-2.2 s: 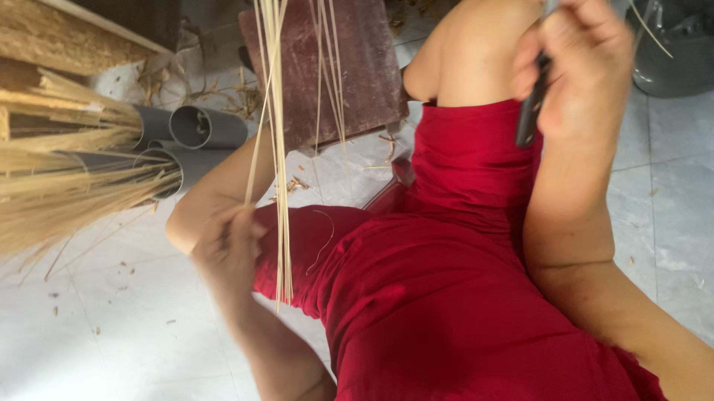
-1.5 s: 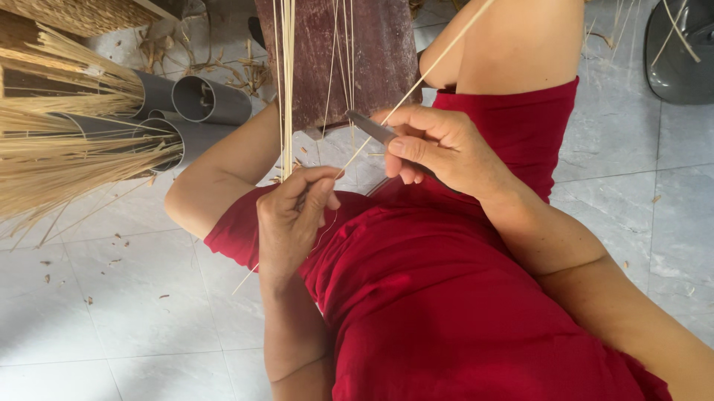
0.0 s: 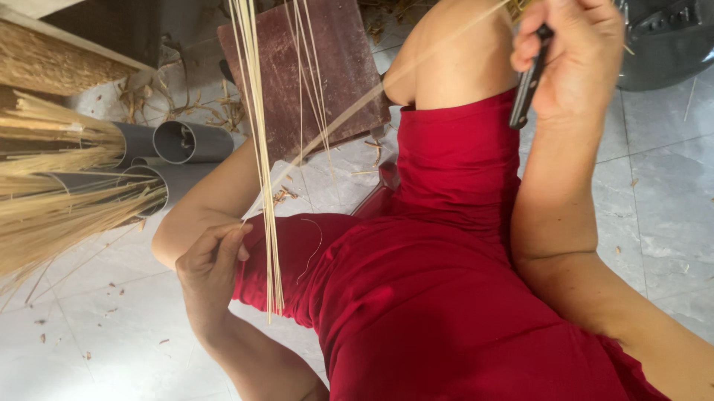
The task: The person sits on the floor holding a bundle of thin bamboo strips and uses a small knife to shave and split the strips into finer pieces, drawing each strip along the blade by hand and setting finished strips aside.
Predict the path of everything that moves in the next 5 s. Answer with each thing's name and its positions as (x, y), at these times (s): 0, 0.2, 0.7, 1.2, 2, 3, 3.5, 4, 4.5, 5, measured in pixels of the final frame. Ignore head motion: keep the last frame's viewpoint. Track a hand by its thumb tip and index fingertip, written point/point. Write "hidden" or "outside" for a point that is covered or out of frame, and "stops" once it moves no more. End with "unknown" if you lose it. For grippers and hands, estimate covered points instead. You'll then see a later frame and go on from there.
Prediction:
small black-handled knife: (539, 58) (500, 90) (370, 167) (391, 128) (405, 115) (407, 124) (408, 111) (381, 144) (369, 160) (367, 160)
thin bamboo strip: (357, 106) (300, 122) (333, 152) (333, 151) (341, 135) (337, 151) (330, 152) (324, 160) (320, 165) (317, 166)
left hand: (237, 230)/(243, 225) (251, 217)/(256, 209) (294, 205)/(296, 194) (302, 196)/(307, 191) (290, 203)/(294, 199) (296, 204)/(301, 200) (293, 200)/(299, 197) (305, 186)/(310, 183) stops
right hand: outside/(552, 15) (505, 29)/(498, 50) (356, 154)/(334, 141) (380, 113)/(358, 104) (394, 97)/(373, 90) (397, 105)/(383, 107) (401, 91)/(383, 82) (368, 126)/(348, 114) (355, 143)/(332, 130) (354, 143)/(331, 130)

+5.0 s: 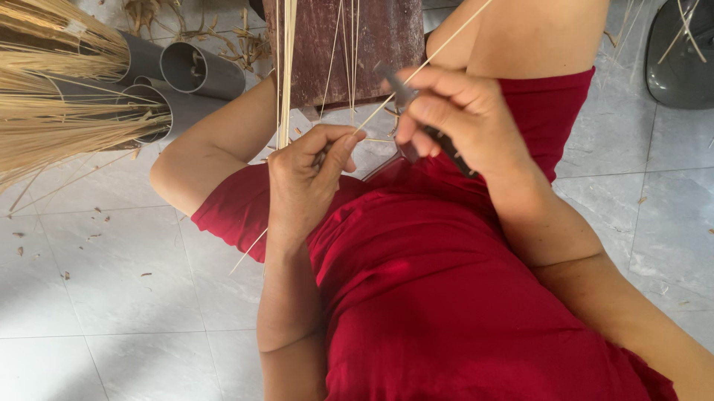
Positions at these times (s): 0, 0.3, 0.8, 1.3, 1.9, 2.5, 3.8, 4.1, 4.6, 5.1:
small black-handled knife: (427, 123) (405, 140) (417, 130) (411, 132) (413, 136) (431, 105) (458, 81) (406, 130) (421, 113) (428, 104)
thin bamboo strip: (370, 119) (371, 121) (370, 121) (369, 119) (371, 118) (367, 113) (373, 110) stops
left hand: (352, 137)/(358, 131) (352, 137)/(360, 133) (354, 138)/(360, 136) (353, 136)/(359, 134) (355, 134)/(361, 131) (353, 128)/(353, 120) (352, 133)/(354, 131) (358, 126)/(361, 122) stops
right hand: (417, 100)/(394, 80) (400, 122)/(377, 101) (409, 113)/(387, 97) (407, 115)/(384, 96) (405, 116)/(383, 100) (419, 87)/(398, 65) (453, 52)/(432, 42) (399, 116)/(376, 96) (412, 95)/(391, 81) (421, 82)/(399, 66)

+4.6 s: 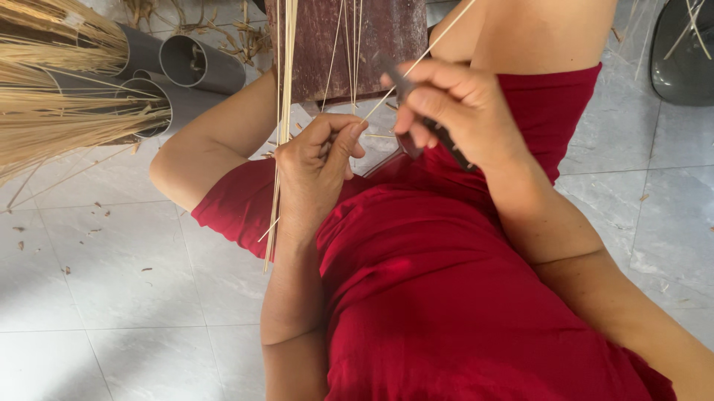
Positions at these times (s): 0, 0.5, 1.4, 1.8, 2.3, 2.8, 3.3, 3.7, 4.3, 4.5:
small black-handled knife: (425, 114) (432, 105) (442, 95) (419, 116) (429, 103) (447, 85) (431, 122) (424, 125) (417, 129) (451, 103)
thin bamboo strip: (375, 109) (375, 108) (380, 103) (380, 102) (390, 90) (397, 82) (420, 50) (439, 34) (445, 20) outside
right hand: (416, 96)/(394, 81) (425, 83)/(403, 66) (434, 71)/(411, 55) (409, 97)/(388, 84) (420, 82)/(398, 62) (441, 60)/(419, 40) (416, 89)/(397, 64) (411, 104)/(391, 82) (408, 105)/(386, 85) (437, 72)/(415, 51)

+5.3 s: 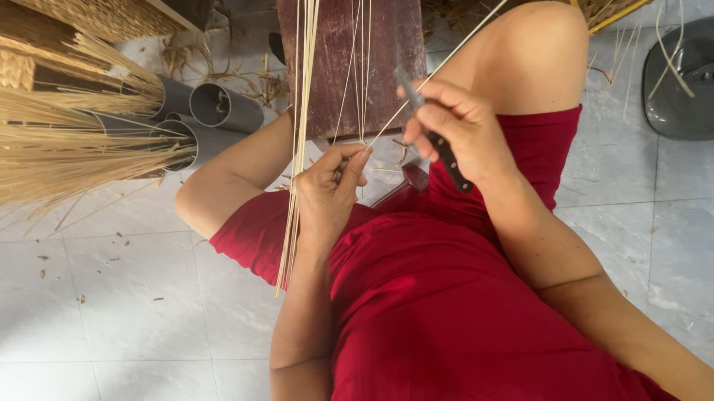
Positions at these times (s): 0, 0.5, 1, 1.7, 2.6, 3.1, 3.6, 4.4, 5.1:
small black-handled knife: (432, 130) (403, 160) (429, 132) (427, 134) (471, 104) (571, 69) (547, 53) (537, 26) (533, 51)
thin bamboo strip: (433, 75) (423, 79) (425, 83) (460, 52) (435, 77) (95, 109) hidden hidden hidden
left hand: (365, 154)/(365, 148) (368, 151)/(369, 148) (351, 158)/(351, 158) (331, 166)/(322, 146) (289, 192)/(295, 184) (135, 259)/(142, 249) (303, 97)/(310, 88) (333, 30)/(328, 15) (298, 85)/(292, 89)
right hand: (422, 110)/(403, 94) (393, 145)/(373, 130) (420, 110)/(400, 97) (417, 114)/(399, 101) (469, 70)/(452, 58) (602, 16)/outside (569, 22)/(556, 10) outside/(540, 6) (550, 20)/(536, 20)

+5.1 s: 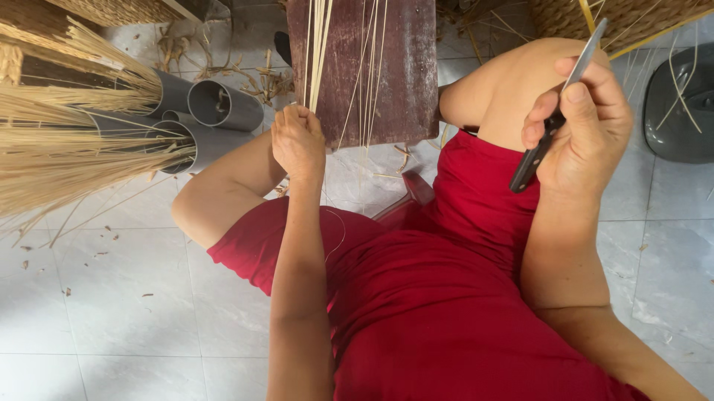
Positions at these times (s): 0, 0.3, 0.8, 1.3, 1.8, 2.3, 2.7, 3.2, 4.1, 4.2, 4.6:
small black-handled knife: (558, 109) (562, 121) (567, 130) (563, 130) (565, 132) (453, 203) (414, 224) (489, 178) (550, 160) (559, 156) (627, 156)
thin bamboo strip: hidden hidden hidden hidden (320, 112) (414, 185) (413, 172) (429, 179) (461, 179) (463, 178) (410, 164)
left hand: (310, 108)/(304, 113) (306, 118)/(303, 121) (310, 123)/(308, 127) (305, 130)/(304, 133) (311, 142)/(310, 141) (360, 245)/(359, 238) (376, 230)/(378, 218) (350, 239)/(354, 233) (365, 244)/(368, 236) (362, 245)/(364, 237) (350, 237)/(354, 228)
right hand: (579, 82)/(563, 79) (582, 97)/(566, 88) (585, 103)/(571, 93) (585, 101)/(568, 94) (584, 103)/(567, 95) (442, 185)/(421, 157) (403, 213)/(383, 205) (486, 155)/(466, 144) (559, 135)/(541, 113) (569, 130)/(553, 113) (664, 101)/(649, 116)

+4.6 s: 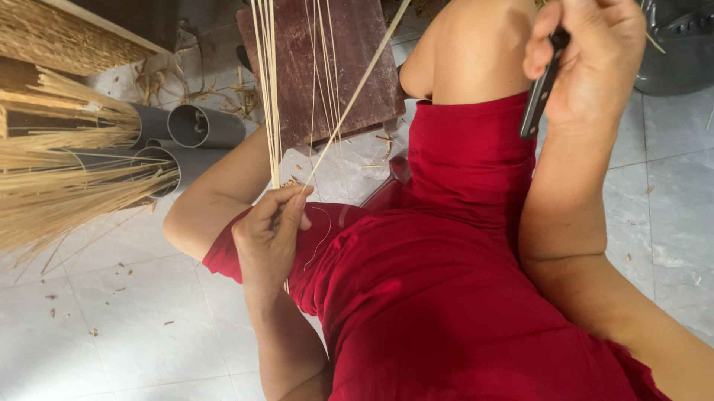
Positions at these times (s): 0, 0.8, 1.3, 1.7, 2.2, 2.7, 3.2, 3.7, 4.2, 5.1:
small black-handled knife: (552, 58) (380, 167) (393, 155) (382, 165) (433, 102) (389, 159) (423, 101) (442, 91) (391, 142) (482, 74)
thin bamboo strip: (346, 114) (346, 154) (339, 161) (337, 163) (335, 164) (337, 161) (336, 159) (344, 146) (348, 150) (372, 123)
left hand: (303, 196)/(306, 187) (327, 188)/(330, 182) (328, 181)/(330, 174) (324, 185)/(327, 177) (318, 188)/(319, 183) (326, 177)/(327, 172) (321, 181)/(321, 176) (303, 198)/(304, 193) (336, 172)/(334, 155) (276, 225)/(280, 218)
right hand: outside/(562, 11) (368, 149)/(349, 145) (380, 139)/(361, 124) (366, 147)/(347, 135) (421, 74)/(407, 71) (372, 136)/(353, 127) (408, 80)/(395, 79) (435, 59)/(419, 58) (380, 126)/(361, 119) (487, 34)/(473, 27)

